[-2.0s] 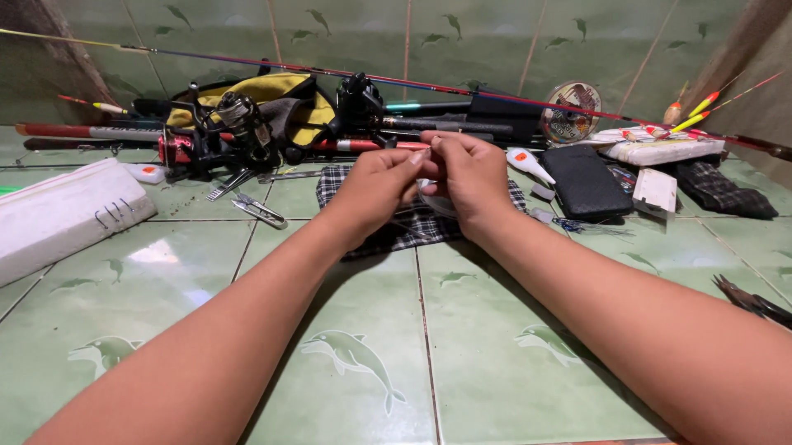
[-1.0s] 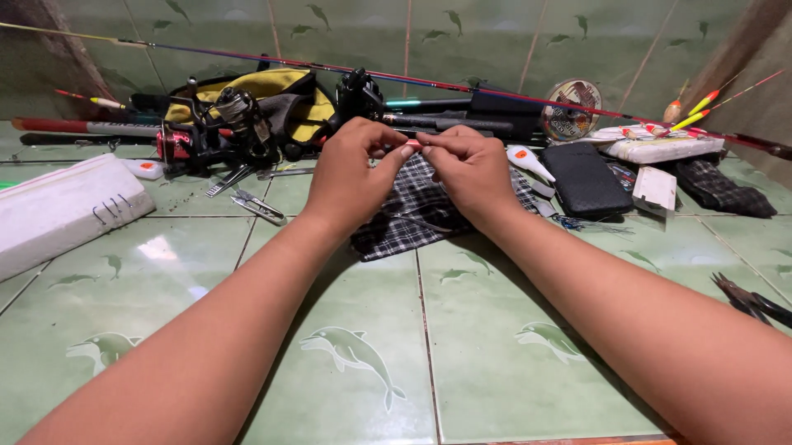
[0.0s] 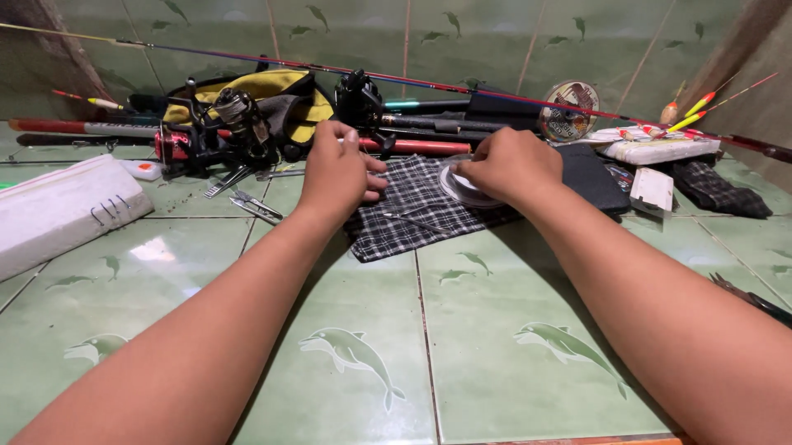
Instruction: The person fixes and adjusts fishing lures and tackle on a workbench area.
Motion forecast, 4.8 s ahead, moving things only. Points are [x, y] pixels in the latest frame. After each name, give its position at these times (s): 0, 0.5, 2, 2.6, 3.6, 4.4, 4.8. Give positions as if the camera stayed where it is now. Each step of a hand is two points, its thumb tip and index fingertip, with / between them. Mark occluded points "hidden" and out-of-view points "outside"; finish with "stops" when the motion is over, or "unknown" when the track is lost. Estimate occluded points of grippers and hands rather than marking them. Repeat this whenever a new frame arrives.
left hand: [346, 134]/[352, 135] [310, 134]/[319, 141] [334, 133]/[343, 139] [368, 156]/[374, 162] [368, 155]/[373, 162] [380, 164]/[380, 174] [376, 162]/[376, 169]
right hand: [471, 169]/[475, 172] [478, 173]/[480, 174] [482, 178]/[479, 171] [452, 168]/[448, 160] [420, 200]/[408, 182] [464, 179]/[479, 182] [467, 174]/[486, 178]

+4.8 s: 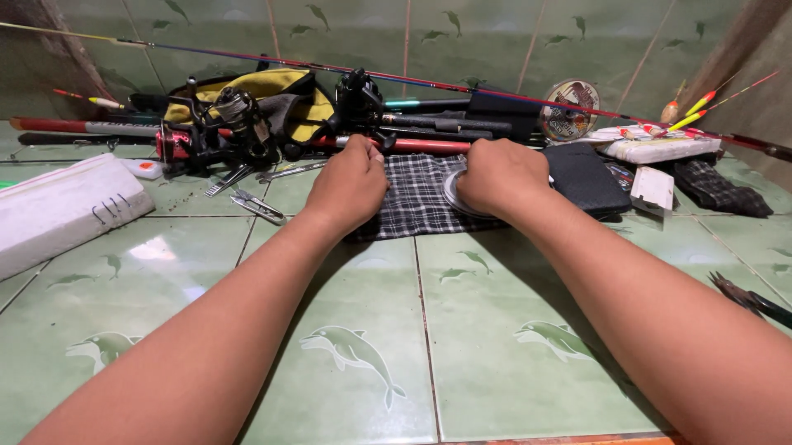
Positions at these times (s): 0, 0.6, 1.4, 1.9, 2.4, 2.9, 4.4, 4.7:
small metal nippers: hidden [436, 171] [438, 156] [442, 155] [449, 154] [459, 149] [439, 142] [441, 150]
left hand: [376, 161]/[376, 168] [384, 146]/[388, 152] [399, 146]/[407, 153] [398, 138]/[396, 149] [397, 137]/[397, 150] [410, 149]/[407, 161] [391, 144]/[391, 157] [391, 143]/[390, 156]
right hand: [467, 173]/[486, 177] [412, 179]/[408, 163] [423, 152]/[415, 152] [424, 152]/[419, 154] [434, 151]/[426, 154] [440, 146]/[432, 146] [424, 150]/[422, 142] [429, 165]/[427, 146]

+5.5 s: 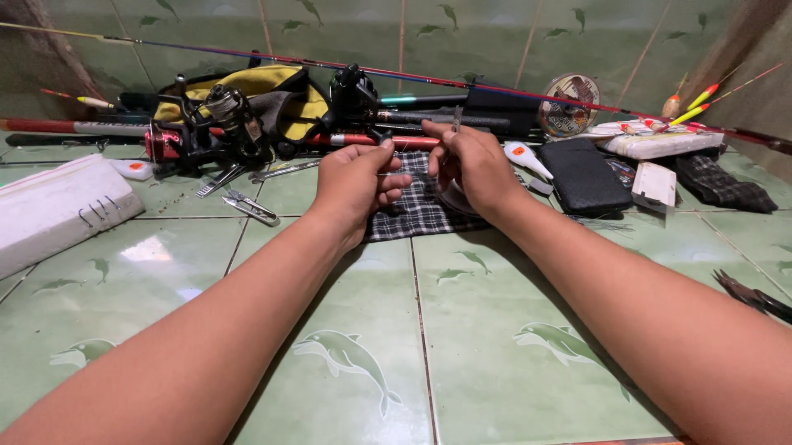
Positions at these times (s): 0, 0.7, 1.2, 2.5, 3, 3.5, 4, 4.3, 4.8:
small metal nippers: [454, 130] [425, 155] [421, 160] [412, 158] [412, 158] [412, 157] [413, 157] [413, 155] [420, 148]
left hand: [387, 141]/[386, 154] [386, 140]/[384, 154] [384, 139]/[384, 153] [387, 139]/[385, 153] [389, 138]/[387, 152] [389, 138]/[386, 152] [391, 139]/[387, 153] [392, 137]/[391, 152] [400, 137]/[401, 146]
right hand: [449, 135]/[421, 125] [440, 167]/[417, 165] [430, 173]/[416, 169] [434, 175]/[430, 182] [431, 173]/[432, 181] [429, 175]/[433, 181] [426, 172]/[436, 179] [426, 171]/[437, 180] [428, 164]/[439, 175]

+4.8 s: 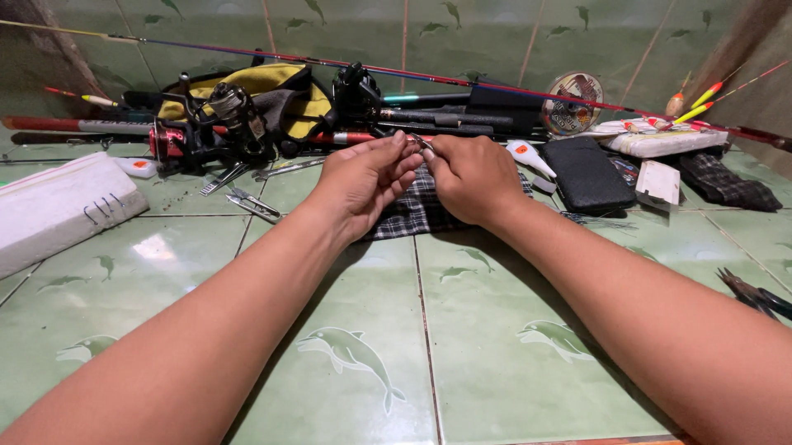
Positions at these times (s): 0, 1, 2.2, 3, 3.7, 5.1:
left hand: [402, 133]/[403, 142] [401, 138]/[396, 147] [392, 131]/[389, 140] stops
right hand: [430, 160]/[441, 171] [431, 159]/[444, 176] [428, 151]/[412, 149] [422, 157]/[410, 156] [420, 157]/[411, 155] [420, 156]/[431, 173]

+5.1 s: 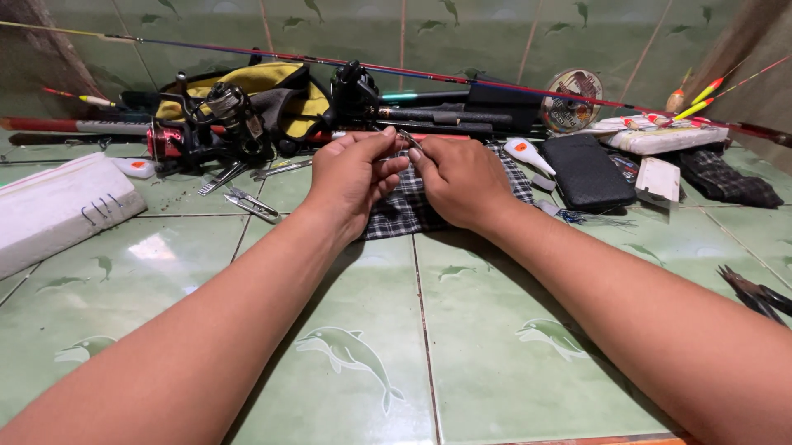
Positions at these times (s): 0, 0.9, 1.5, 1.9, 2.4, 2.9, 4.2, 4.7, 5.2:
small metal nippers: [412, 142] [414, 142] [412, 143] [409, 142] [415, 141] [436, 121] [408, 182] stops
small fishing hook tied to line: [397, 137] [396, 136] [396, 136] [395, 134] [400, 133] [382, 131] [368, 129] [391, 132] [396, 132]
left hand: [391, 130]/[387, 140] [388, 128]/[386, 139] [390, 129]/[388, 140] [388, 128]/[386, 139] [394, 127]/[391, 138] [377, 126]/[377, 138] [364, 125]/[363, 136] [385, 129]/[383, 136] [389, 128]/[387, 133]
right hand: [417, 155]/[429, 172] [416, 156]/[428, 176] [411, 157]/[426, 170] [409, 158]/[427, 166] [419, 159]/[429, 174] [441, 139]/[440, 143] [432, 141]/[424, 132] [414, 151]/[409, 152] [427, 148]/[419, 139]

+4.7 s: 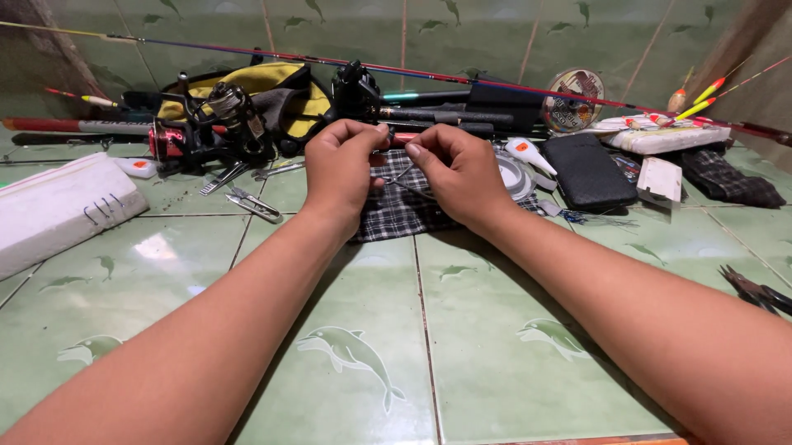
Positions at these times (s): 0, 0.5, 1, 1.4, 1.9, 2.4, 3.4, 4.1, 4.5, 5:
small fishing hook tied to line: [390, 132] [396, 132] [400, 136] [401, 136] [394, 144] [401, 153] [416, 171] [408, 176] [402, 174] [403, 171]
left hand: [384, 128]/[382, 136] [388, 128]/[386, 132] [397, 130]/[395, 137] [396, 130]/[394, 137] [389, 141]/[390, 148] [417, 160]/[421, 171] [379, 122]/[410, 148] [367, 113]/[422, 161] stops
right hand: [413, 150]/[408, 152] [425, 147]/[418, 138] [405, 149]/[403, 135] [411, 143]/[411, 138] [440, 121]/[436, 118] [445, 114]/[443, 115] [423, 125]/[426, 122] [431, 127]/[428, 130] [429, 126]/[425, 138] [434, 124]/[424, 138]

